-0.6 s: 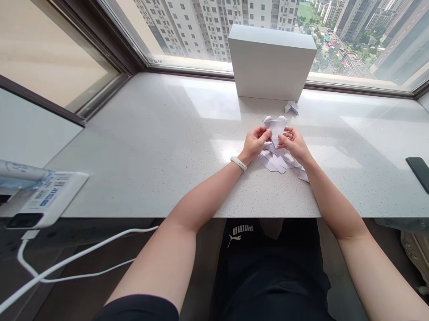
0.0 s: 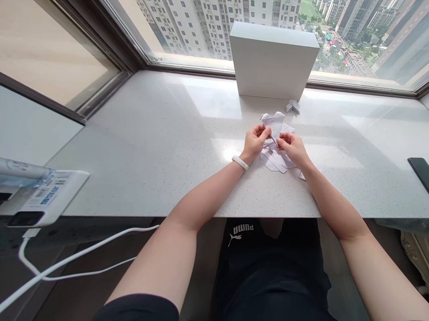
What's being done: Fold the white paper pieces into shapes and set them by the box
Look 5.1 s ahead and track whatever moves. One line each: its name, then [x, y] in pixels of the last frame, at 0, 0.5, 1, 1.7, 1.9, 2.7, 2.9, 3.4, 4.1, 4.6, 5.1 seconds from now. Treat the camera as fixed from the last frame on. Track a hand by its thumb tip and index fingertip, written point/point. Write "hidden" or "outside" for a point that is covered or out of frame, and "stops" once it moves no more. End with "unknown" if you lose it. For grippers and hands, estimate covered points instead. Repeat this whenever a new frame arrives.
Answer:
folded paper hearts: [274, 125] [315, 108] [312, 108] stops
folded paper boat: hidden [278, 143] [278, 143] [278, 143] [278, 143] [275, 132] [272, 131] [270, 133] [270, 134] [279, 138] [281, 139]
folded paper boat: hidden [285, 161] [285, 161] [285, 161] [285, 161] [285, 161] [284, 160] [282, 159] [282, 138] stops
left hand: [274, 125]/[269, 131] [274, 129]/[270, 125] [274, 130]/[271, 127] [274, 134]/[275, 134] [273, 139]/[273, 139] [269, 135]/[269, 134] [266, 133]/[266, 130] [262, 130]/[265, 124] [263, 128]/[268, 127] [264, 132]/[272, 132] [269, 134]/[273, 133]
right hand: [270, 137]/[275, 139] [314, 117]/[322, 113] [309, 108]/[313, 110] [315, 125]/[315, 124] [306, 134]/[305, 134] [290, 168]/[294, 161] [290, 167]/[294, 160] [291, 165]/[294, 158] [292, 143]/[291, 143] [292, 140]/[294, 139] [291, 140]/[294, 139]

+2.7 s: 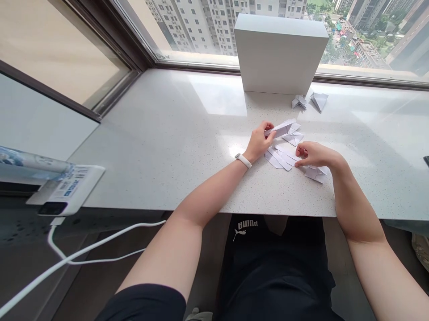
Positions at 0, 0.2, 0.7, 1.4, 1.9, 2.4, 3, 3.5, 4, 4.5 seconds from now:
folded paper boat: [280, 128] [278, 128] [275, 129] [275, 130] [284, 135] [286, 136] [283, 133] [284, 135] [285, 139] [288, 138]
folded paper boat: [288, 157] [289, 157] [287, 156] [287, 135] [286, 135] [287, 136] hidden hidden hidden hidden
folded paper boat: [278, 159] [278, 159] [278, 159] [278, 159] [278, 159] [278, 159] [271, 164] [286, 141] [286, 139] hidden
left hand: [275, 132]/[274, 130] [271, 129]/[271, 127] [267, 126]/[270, 121] [268, 125]/[273, 124] [269, 129]/[277, 128] [274, 131]/[278, 130] [270, 128]/[274, 126] [271, 130]/[275, 128] [272, 133]/[277, 133] [277, 136]/[280, 133]
right hand: [295, 166]/[299, 158] [295, 164]/[300, 157] [297, 162]/[300, 155] [298, 140]/[296, 140] [297, 136]/[300, 136] [296, 136]/[300, 136] [276, 173]/[281, 166] [295, 143]/[296, 141] [297, 138]/[299, 137] [297, 137]/[299, 136]

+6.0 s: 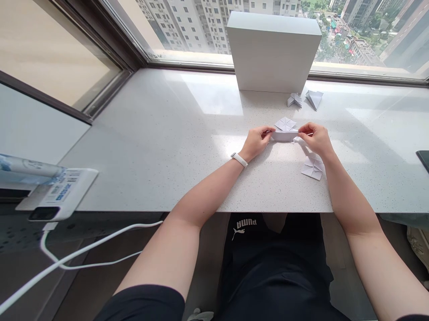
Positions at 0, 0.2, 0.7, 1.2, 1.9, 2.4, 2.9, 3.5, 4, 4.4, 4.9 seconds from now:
folded paper boat: [286, 136] [285, 135] [288, 132] [297, 116] stops
folded paper square: [312, 169] [312, 169] [312, 169] [312, 169] [312, 169] [312, 169] [312, 169] [309, 165] [287, 135] [274, 124] [273, 120]
folded paper square: [286, 124] [286, 124] [286, 124] [286, 124] [288, 143] stops
folded paper square: [293, 137] [293, 137] [293, 137] [293, 137] [288, 150] [287, 150] [287, 150] stops
left hand: [270, 133]/[277, 133] [269, 133]/[276, 132] [271, 131]/[275, 128] [288, 148]/[291, 135] [283, 151]/[285, 146] [283, 151]/[286, 150] [283, 151]/[286, 149] [282, 150]/[288, 141] [283, 138]/[279, 143] [274, 125]/[271, 132] [273, 121]/[271, 128]
right hand: [298, 135]/[298, 134] [296, 133]/[298, 131] [298, 129]/[304, 128] [309, 120]/[315, 119] [307, 118]/[313, 112] [308, 118]/[309, 112] [311, 118]/[318, 114] [307, 171]/[311, 161] [281, 142]/[290, 133] [291, 130]/[297, 132] [284, 144]/[289, 139]

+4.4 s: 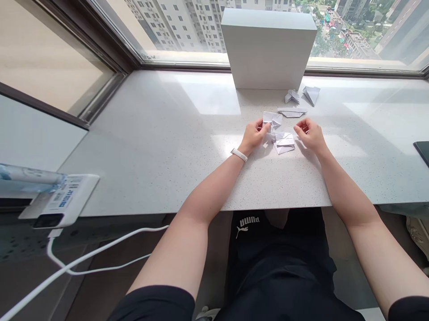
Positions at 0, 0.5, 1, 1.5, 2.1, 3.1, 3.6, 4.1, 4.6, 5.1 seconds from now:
folded paper square: [272, 121] [271, 116] [270, 117] [273, 124] [272, 120] [277, 123] [280, 123] [281, 124] [281, 124] [275, 119]
folded paper square: [285, 141] [284, 141] [287, 136] [285, 135] [286, 122] [289, 116] [281, 123] [281, 124] [281, 124] hidden
left hand: [273, 122]/[270, 130] [271, 118]/[269, 126] [270, 120]/[266, 123] [272, 116]/[268, 125] [272, 122]/[266, 122] [272, 123]/[270, 125] [272, 124]/[271, 125] [273, 125]/[271, 126] [274, 122]/[272, 127] [272, 117]/[265, 123]
right hand: [290, 127]/[296, 128] [283, 141]/[288, 136] [287, 134]/[292, 129] [285, 133]/[290, 133] [288, 118]/[294, 124] [291, 114]/[293, 119] [287, 123]/[286, 123] [284, 125]/[288, 123] [283, 126]/[287, 124] [283, 133]/[286, 128]

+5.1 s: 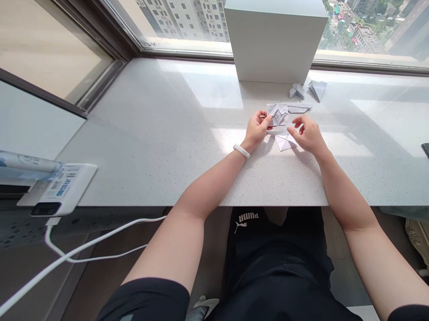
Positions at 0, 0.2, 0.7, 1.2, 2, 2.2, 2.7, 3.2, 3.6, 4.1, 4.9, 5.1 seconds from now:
folded paper square: [278, 114] [274, 112] [274, 112] [273, 112] [273, 112] [278, 115] [285, 122] [285, 123] [286, 123] [283, 121] [327, 112] [327, 110]
folded paper square: [286, 142] [286, 142] [284, 141] [286, 139] [287, 137] [286, 127] [286, 122] [285, 122] [286, 123] [284, 120] hidden hidden
left hand: [275, 113]/[268, 118] [272, 111]/[264, 116] [269, 110]/[262, 115] [269, 110]/[263, 115] [269, 111]/[264, 116] [273, 113]/[268, 118] [280, 120]/[273, 123] [281, 122]/[274, 124] [284, 119]/[275, 128] [282, 115]/[273, 125] [280, 120]/[276, 126] [279, 120]/[275, 126]
right hand: [286, 130]/[289, 125] [285, 148]/[282, 133] [286, 146]/[282, 138] [288, 146]/[290, 129] [287, 132]/[290, 133] [289, 121]/[292, 128] [291, 117]/[297, 125] [288, 118]/[297, 126] [288, 117]/[298, 126] [288, 118]/[294, 123] [329, 109]/[335, 113] [332, 112]/[335, 113]

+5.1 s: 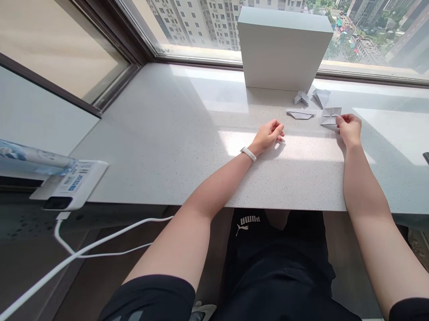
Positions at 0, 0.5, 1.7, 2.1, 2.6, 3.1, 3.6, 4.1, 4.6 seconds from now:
left hand: [284, 125]/[280, 131] [285, 125]/[280, 131] [283, 124]/[280, 130] [285, 123]/[285, 126] [294, 141]/[293, 136] [293, 142]/[293, 136] [293, 142]/[293, 136] [293, 142]/[293, 136] [279, 121]/[277, 126]
right hand: [335, 119]/[338, 120] [333, 119]/[336, 118] [348, 108]/[342, 113] [289, 126]/[287, 128] [278, 148]/[273, 144] [278, 148]/[273, 145] [279, 148]/[273, 145] [278, 148]/[273, 144] [324, 104]/[321, 105]

